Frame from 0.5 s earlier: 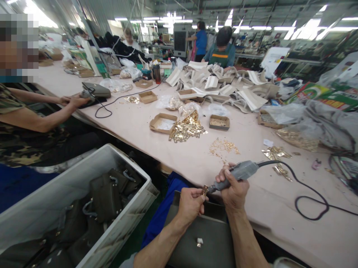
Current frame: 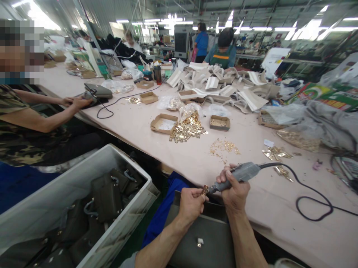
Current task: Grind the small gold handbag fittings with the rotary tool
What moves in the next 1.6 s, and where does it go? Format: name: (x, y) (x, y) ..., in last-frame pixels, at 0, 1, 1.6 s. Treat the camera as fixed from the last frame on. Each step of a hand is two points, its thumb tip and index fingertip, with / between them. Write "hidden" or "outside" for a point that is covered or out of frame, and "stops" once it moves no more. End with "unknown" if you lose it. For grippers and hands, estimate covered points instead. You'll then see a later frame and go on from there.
gray corded rotary tool: (237, 176) (234, 179) (228, 185)
small gold handbag fitting: (206, 190) (206, 192) (205, 199)
right hand: (228, 172)/(234, 166) (217, 176)/(225, 170) (205, 190)/(211, 180)

